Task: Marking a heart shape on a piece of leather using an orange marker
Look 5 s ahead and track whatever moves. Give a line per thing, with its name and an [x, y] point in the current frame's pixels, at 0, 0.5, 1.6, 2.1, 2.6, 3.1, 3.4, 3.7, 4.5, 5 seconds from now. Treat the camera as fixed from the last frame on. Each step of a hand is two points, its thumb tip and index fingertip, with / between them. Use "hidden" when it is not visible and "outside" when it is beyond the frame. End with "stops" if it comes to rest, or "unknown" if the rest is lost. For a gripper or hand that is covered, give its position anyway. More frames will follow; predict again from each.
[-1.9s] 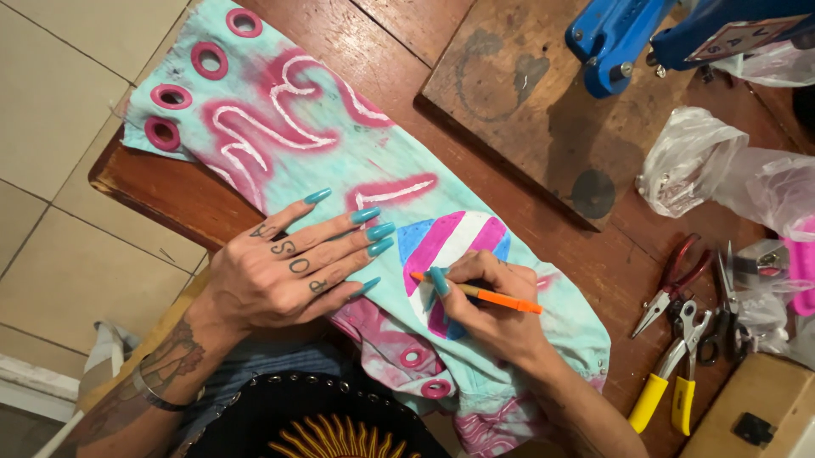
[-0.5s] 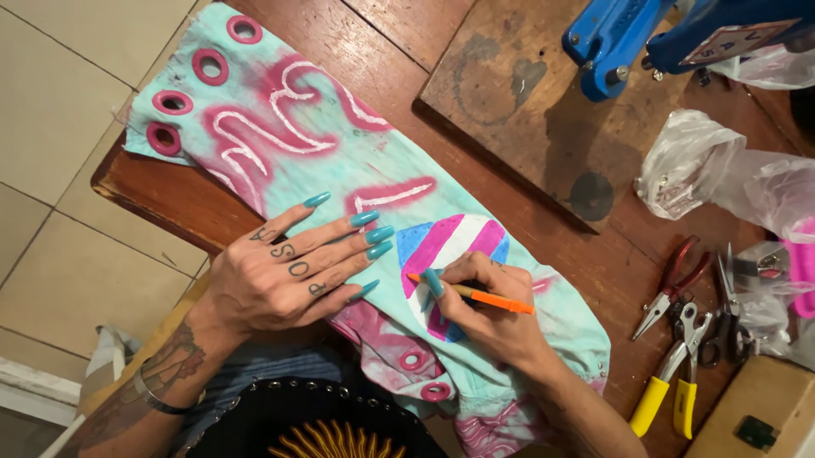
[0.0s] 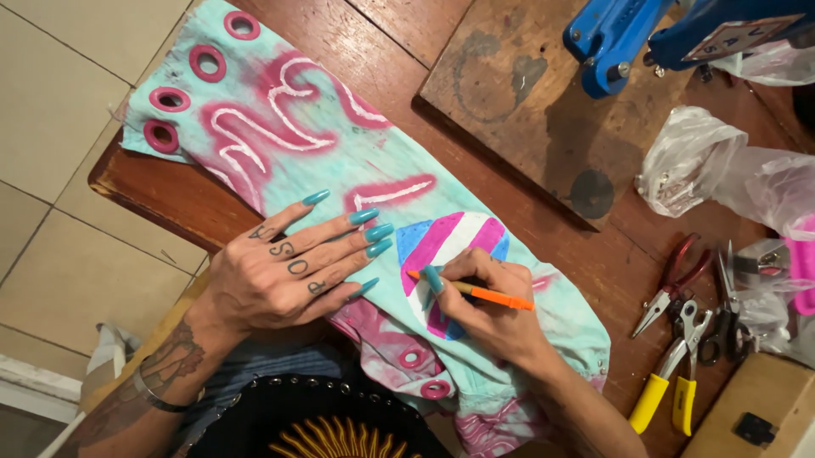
orange marker pen: [472, 290] [470, 290] [475, 294] [476, 294] [476, 294] [475, 295] [474, 296] [473, 295] [554, 312] [491, 321]
right hand: [436, 279]/[446, 288] [438, 282]/[447, 289] [438, 284]/[451, 293] [440, 286]/[450, 295] [443, 287]/[452, 294] [440, 289]/[452, 297] [442, 287]/[452, 296] [441, 288]/[452, 297] [516, 306]/[530, 288] [455, 309]/[465, 310]

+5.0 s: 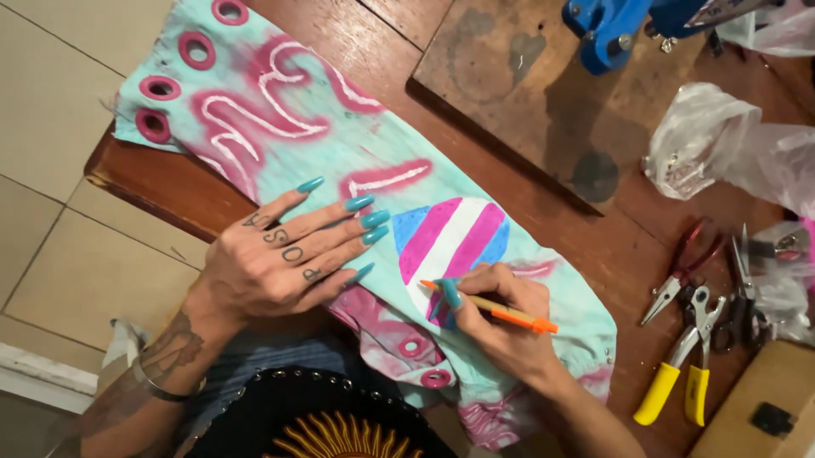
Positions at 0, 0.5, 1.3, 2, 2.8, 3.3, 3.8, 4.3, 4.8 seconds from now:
right hand: [452, 295]/[463, 296] [442, 293]/[446, 294] [437, 293]/[444, 295] [438, 291]/[445, 294] [445, 292]/[448, 293] [447, 293]/[457, 304] [445, 294]/[452, 299] [443, 294]/[450, 303] [458, 285]/[462, 291]

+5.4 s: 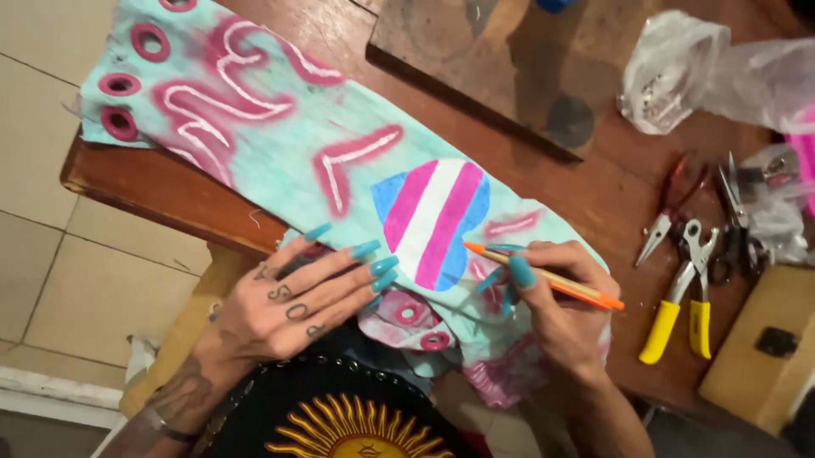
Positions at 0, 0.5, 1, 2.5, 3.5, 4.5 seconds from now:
orange marker pen: [544, 276] [551, 277] [484, 293] [538, 289] [468, 273] [469, 278]
left hand: [348, 297]/[376, 285] [378, 318]/[391, 303] [376, 318]/[388, 297] [373, 316]/[383, 298] stops
right hand: [519, 265]/[523, 262] [529, 268]/[537, 261] [455, 286]/[461, 286] [504, 274]/[512, 280] [438, 264]/[441, 270] [439, 270]/[441, 276]

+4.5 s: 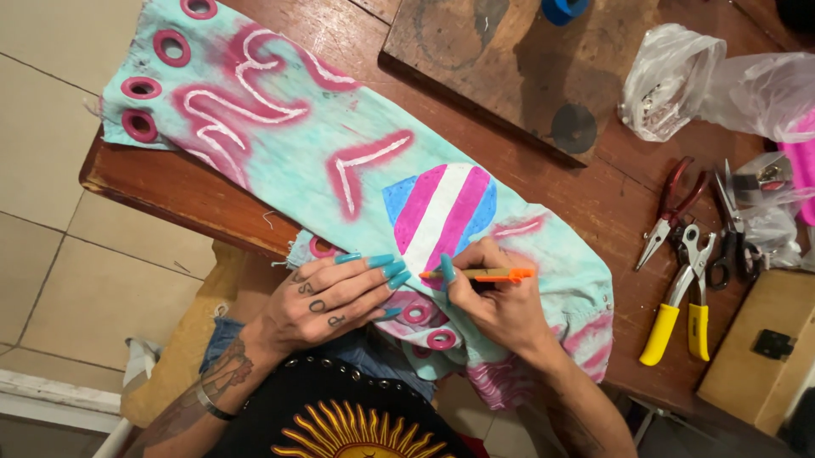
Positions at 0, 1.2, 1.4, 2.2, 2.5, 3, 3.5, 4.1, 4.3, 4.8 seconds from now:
orange marker pen: [479, 275] [510, 272] [498, 283] [491, 282] [491, 282] [491, 281] [489, 280] [510, 287] [507, 287] [502, 285]
right hand: [449, 267]/[451, 273] [479, 262]/[480, 267] [467, 275]/[472, 278] [461, 271]/[464, 282] [460, 272]/[463, 280] [459, 272]/[462, 279] [459, 272]/[462, 280] [480, 280]/[486, 285] [477, 278]/[482, 286] [469, 278]/[474, 286]

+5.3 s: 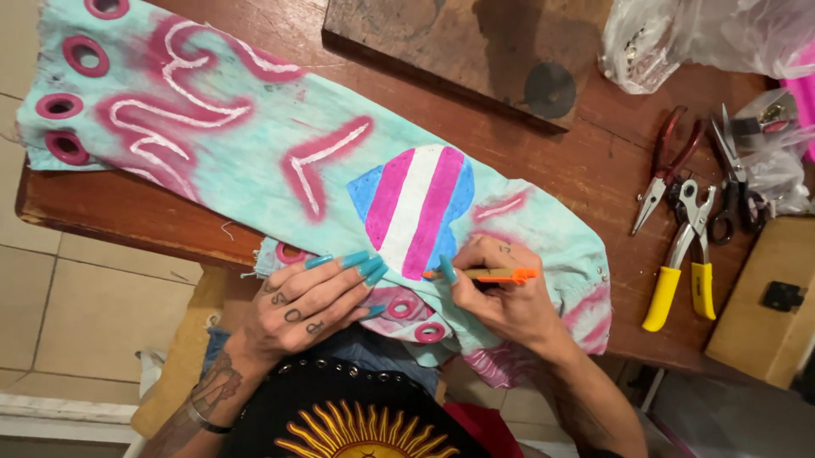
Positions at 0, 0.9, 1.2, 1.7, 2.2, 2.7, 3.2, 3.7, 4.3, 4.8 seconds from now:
orange marker pen: [480, 274] [487, 277] [481, 277] [478, 280] [498, 277] [495, 278] [494, 274] [494, 276] [523, 270] [514, 266]
left hand: [366, 306]/[368, 288] [385, 309]/[393, 302] [401, 300]/[406, 292] [399, 300]/[402, 296] [400, 307]/[403, 294] [400, 307]/[404, 296] [399, 308]/[404, 296] [401, 309]/[405, 297] [429, 315]/[430, 260] [407, 296]/[390, 240]
right hand: [447, 269]/[450, 276] [453, 271]/[459, 278] [447, 269]/[451, 274] [445, 274]/[447, 275] [467, 268]/[473, 274] [462, 268]/[469, 275] [463, 265]/[468, 273] [463, 267]/[470, 274] [490, 260]/[497, 268] [482, 255]/[489, 264]

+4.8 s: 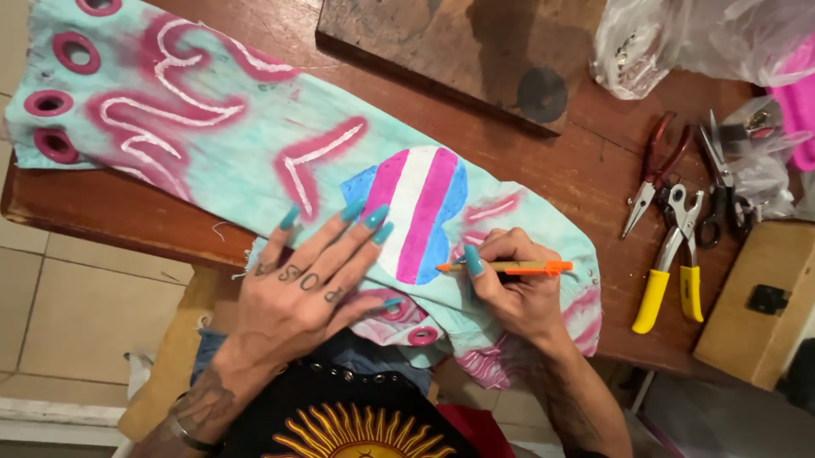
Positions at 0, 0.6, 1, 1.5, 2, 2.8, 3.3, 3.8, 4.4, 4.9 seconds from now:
orange marker pen: [504, 267] [500, 265] [502, 263] [496, 262] [493, 267] [503, 264] [504, 262] [501, 261] [524, 248] [501, 246]
left hand: [398, 297]/[380, 241] [405, 312]/[406, 301] [409, 302]/[392, 320] [412, 308]/[391, 320] [413, 307]/[398, 314] [407, 309]/[395, 309] stops
right hand: [472, 255]/[479, 265] [465, 255]/[477, 264] [467, 254]/[478, 265] [461, 253]/[474, 263] [459, 257]/[469, 269] [472, 251]/[478, 258] [474, 251]/[482, 259] [472, 250]/[482, 258] [494, 233]/[503, 245] [470, 234]/[478, 246]

